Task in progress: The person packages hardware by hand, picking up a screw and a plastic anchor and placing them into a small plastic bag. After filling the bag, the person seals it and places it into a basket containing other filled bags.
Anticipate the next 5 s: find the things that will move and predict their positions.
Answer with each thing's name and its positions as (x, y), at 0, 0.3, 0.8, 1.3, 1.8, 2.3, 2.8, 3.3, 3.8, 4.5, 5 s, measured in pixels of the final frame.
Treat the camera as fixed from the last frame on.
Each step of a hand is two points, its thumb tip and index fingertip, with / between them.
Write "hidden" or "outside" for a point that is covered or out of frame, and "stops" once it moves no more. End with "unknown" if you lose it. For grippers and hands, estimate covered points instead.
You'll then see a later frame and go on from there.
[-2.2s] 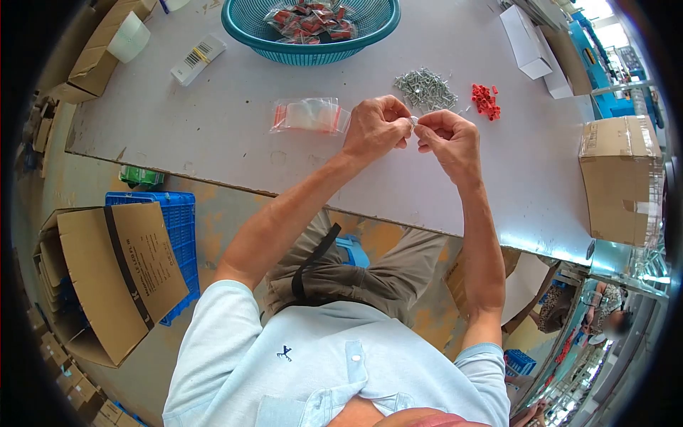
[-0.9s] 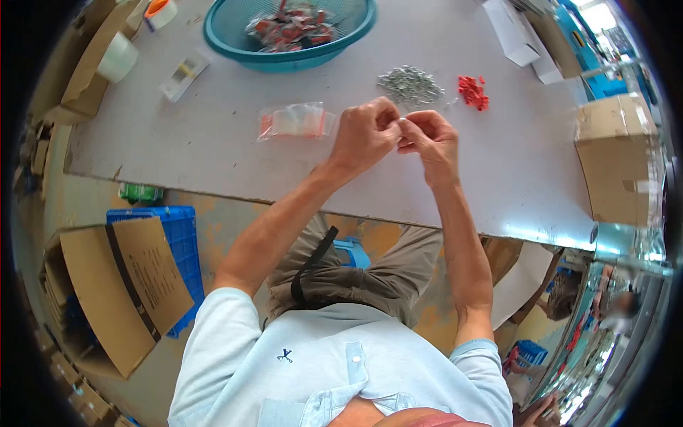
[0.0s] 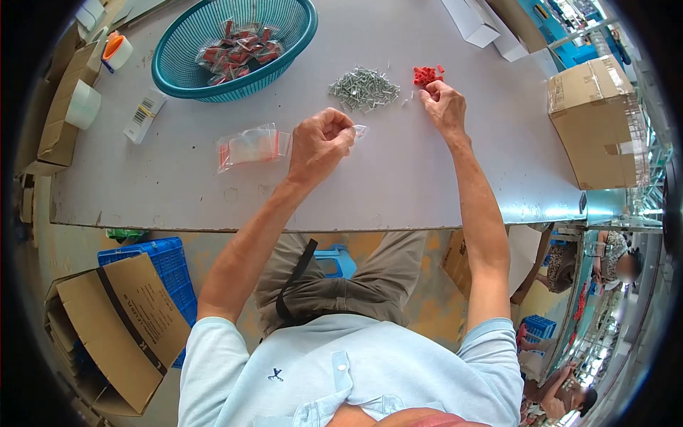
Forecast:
small clear zip bag: (359, 131) (358, 130) (357, 130) (362, 135) (364, 140) (362, 135) (365, 136) (367, 144) (368, 151) (379, 147) (377, 156)
red plastic anchor: hidden hidden hidden (414, 128) (414, 128) (417, 128) (366, 141) hidden hidden hidden hidden
left hand: (351, 130)/(351, 130) (349, 129)/(349, 128) (348, 129)/(347, 128) (354, 133)/(356, 132) (359, 140)/(362, 140) (354, 136)/(354, 134) (354, 135)/(356, 133) (359, 145)/(362, 142) (361, 141)/(362, 144) (373, 143)/(371, 132) (373, 148)/(373, 144)
right hand: (422, 92)/(429, 90) (419, 109)/(422, 108) (410, 127)/(405, 125) (365, 135)/(363, 130) (367, 138)/(368, 136) (414, 125)/(420, 120) (374, 140)/(373, 136) (370, 140)/(371, 141) (375, 148)/(377, 141) (388, 139)/(387, 142) (384, 146)/(381, 146)

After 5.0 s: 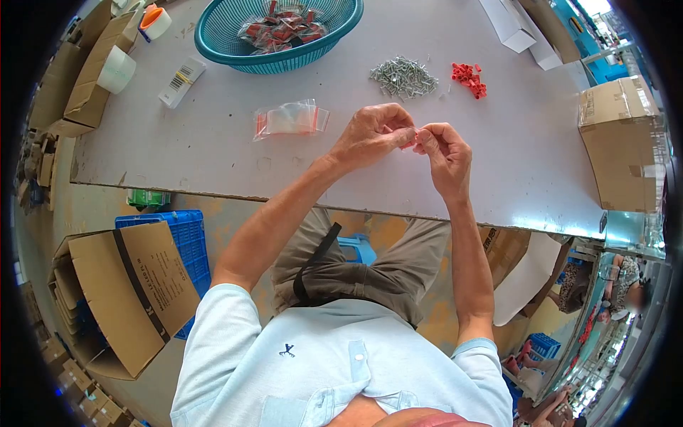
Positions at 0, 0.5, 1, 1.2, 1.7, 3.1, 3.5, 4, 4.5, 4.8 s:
small clear zip bag: (414, 141) (409, 150) (413, 141) (414, 142) (403, 152) (410, 152) (411, 146) stops
right hand: (422, 131)/(419, 131) (416, 138)/(414, 136) (409, 146)/(410, 139) (406, 147)/(410, 143) (406, 146)/(408, 142) (414, 145)/(416, 142) (422, 142)/(423, 139) stops

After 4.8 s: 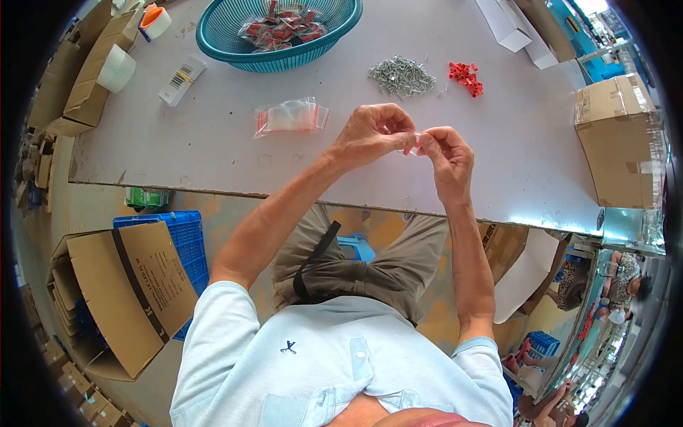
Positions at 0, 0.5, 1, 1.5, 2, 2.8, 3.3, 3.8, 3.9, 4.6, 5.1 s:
small clear zip bag: (414, 144) (412, 147) (420, 142) (415, 143) (410, 145) (416, 143) (400, 142) hidden hidden hidden hidden
small clear zip bag: hidden hidden hidden hidden hidden hidden hidden hidden hidden (352, 108) (404, 127)
left hand: (413, 140)/(412, 135) (411, 140)/(414, 135) (413, 138)/(413, 130) (412, 140)/(412, 133) (410, 137)/(411, 132) (413, 138)/(410, 131) (398, 128)/(400, 125) (298, 133)/(296, 121) (309, 148)/(310, 128) (316, 139)/(315, 122) (399, 132)/(396, 125)
right hand: (421, 137)/(419, 136) (419, 137)/(417, 132) (428, 134)/(425, 134) (422, 136)/(419, 134) (416, 136)/(414, 134) (425, 133)/(421, 135) (411, 127)/(412, 130) (337, 64)/(337, 56) (329, 107)/(330, 91) (358, 121)/(362, 122) (407, 130)/(406, 134)

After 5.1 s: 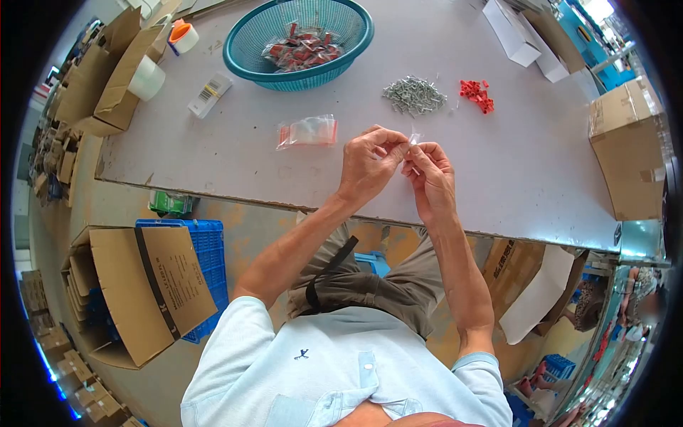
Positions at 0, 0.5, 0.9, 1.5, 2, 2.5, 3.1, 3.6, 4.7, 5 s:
small clear zip bag: (412, 142) (425, 141) (422, 155) (421, 143) (425, 153) (425, 147) (415, 136) (415, 133) (400, 121) (404, 122)
left hand: (408, 147)/(405, 141) (419, 149)/(414, 149) (419, 154)/(418, 151) (416, 150)/(415, 147) (419, 156)/(420, 151) (416, 146)/(411, 145) (403, 141)/(403, 139) (409, 136)/(406, 133) (393, 121)/(391, 118) (397, 122)/(396, 121)
right hand: (415, 145)/(414, 149) (421, 148)/(419, 148) (427, 150)/(421, 150) (427, 148)/(422, 146) (428, 153)/(425, 153) (425, 153)/(426, 152) (426, 126)/(427, 109) (406, 103)/(405, 97) (409, 126)/(410, 121) (410, 126)/(413, 123)

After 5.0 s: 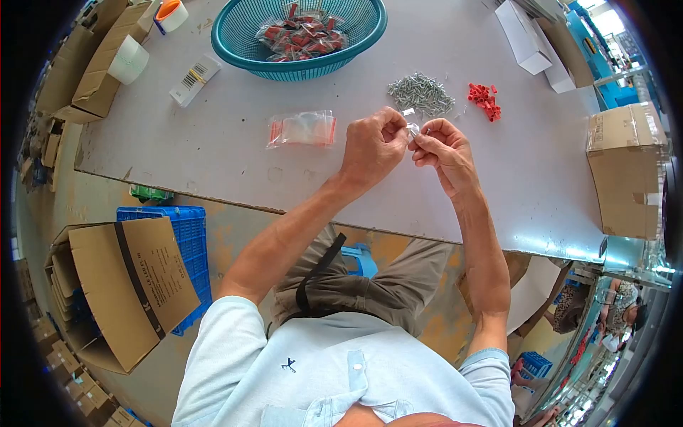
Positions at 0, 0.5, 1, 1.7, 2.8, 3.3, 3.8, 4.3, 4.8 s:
small clear zip bag: (412, 128) (417, 136) (415, 128) (416, 133) (431, 147) (431, 142) (434, 139) (437, 151) (432, 144)
left hand: (405, 128)/(403, 126) (409, 136)/(407, 132) (408, 129)/(405, 129) (397, 121)/(397, 123) (424, 143)/(421, 144) (422, 138)/(422, 138) (428, 138)/(425, 134) (433, 148)/(433, 145) (425, 142)/(426, 140)
right hand: (419, 134)/(421, 130) (423, 132)/(424, 131) (434, 114)/(429, 120) (442, 132)/(435, 131) (491, 136)/(497, 135) (493, 125)/(493, 125) (439, 146)/(441, 138) (435, 147)/(437, 146) (509, 132)/(510, 129)

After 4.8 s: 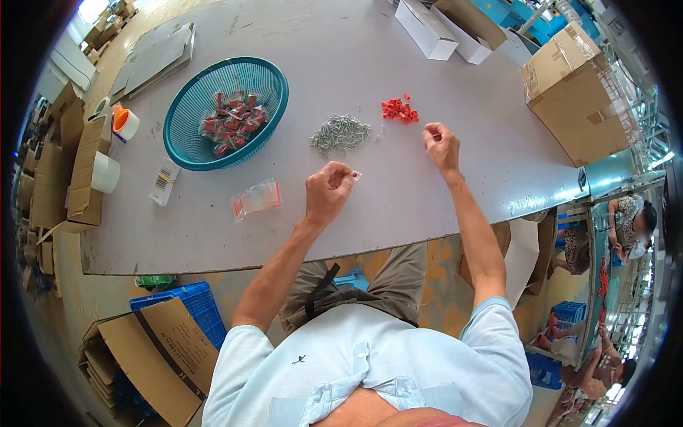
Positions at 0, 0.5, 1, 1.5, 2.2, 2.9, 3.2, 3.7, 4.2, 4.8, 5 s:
small clear zip bag: (355, 175) (355, 174) (355, 176) hidden hidden (374, 190) (374, 194) (372, 201) (371, 203) (376, 207) (376, 205)
red plastic anchor: hidden (403, 98) (360, 176) hidden hidden hidden hidden hidden hidden hidden hidden
left hand: (349, 176)/(349, 174) (349, 174)/(350, 173) (347, 174)/(346, 172) (351, 178)/(353, 176) (357, 182)/(357, 181) (361, 178)/(361, 181) (371, 192)/(369, 184) (368, 194)/(366, 189) (366, 197)/(366, 196) (373, 204)/(371, 200) (370, 200)/(369, 197)
right hand: (426, 131)/(427, 128) (405, 97)/(409, 93) (362, 179)/(365, 161) (367, 178)/(365, 179) (368, 196)/(372, 194) (378, 188)/(378, 188) (376, 192)/(376, 191) (374, 194)/(372, 193) (379, 195)/(377, 195) (378, 202)/(375, 203) (384, 200)/(380, 200)

